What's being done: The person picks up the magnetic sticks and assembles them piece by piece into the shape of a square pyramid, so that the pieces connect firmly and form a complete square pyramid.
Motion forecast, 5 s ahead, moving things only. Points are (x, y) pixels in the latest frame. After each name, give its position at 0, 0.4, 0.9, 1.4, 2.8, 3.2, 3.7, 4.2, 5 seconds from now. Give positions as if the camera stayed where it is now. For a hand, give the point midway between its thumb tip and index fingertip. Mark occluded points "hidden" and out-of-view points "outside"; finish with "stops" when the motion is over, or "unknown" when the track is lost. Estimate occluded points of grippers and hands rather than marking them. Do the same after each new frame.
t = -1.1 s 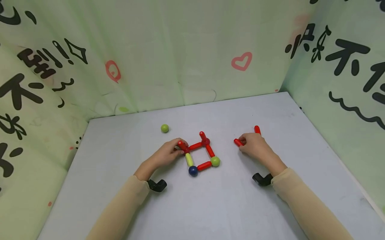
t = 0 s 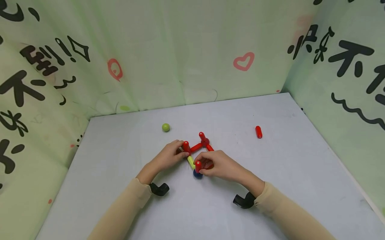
red magnetic stick: (198, 167) (197, 168) (194, 167) (194, 167) (194, 167) (194, 167) (194, 167) (194, 167) (189, 164)
red magnetic stick: (259, 132) (259, 132) (259, 132) (259, 131) (217, 154) (217, 156) (215, 158) stops
left hand: (194, 151) (193, 151) (193, 152) (192, 153) (192, 153) (193, 153) (195, 146) (199, 148) (194, 164)
right hand: (203, 167) (202, 168) (231, 141) (260, 130) (221, 153) (219, 148) (210, 138) (211, 144) (221, 157)

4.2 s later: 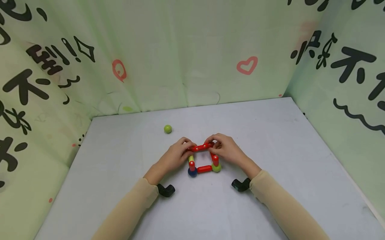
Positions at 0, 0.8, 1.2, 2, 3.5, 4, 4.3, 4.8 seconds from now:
red magnetic stick: (216, 161) (216, 161) (214, 160) (207, 158) stops
green magnetic ball: (168, 129) (168, 129) (168, 129) (168, 129) (169, 134) (185, 138) (199, 147) (201, 149)
left hand: (200, 150) (196, 166) (201, 164) (200, 162) (176, 133) (193, 139) (205, 147) (200, 154)
right hand: (212, 146) (223, 160) (218, 162) (214, 163) stops

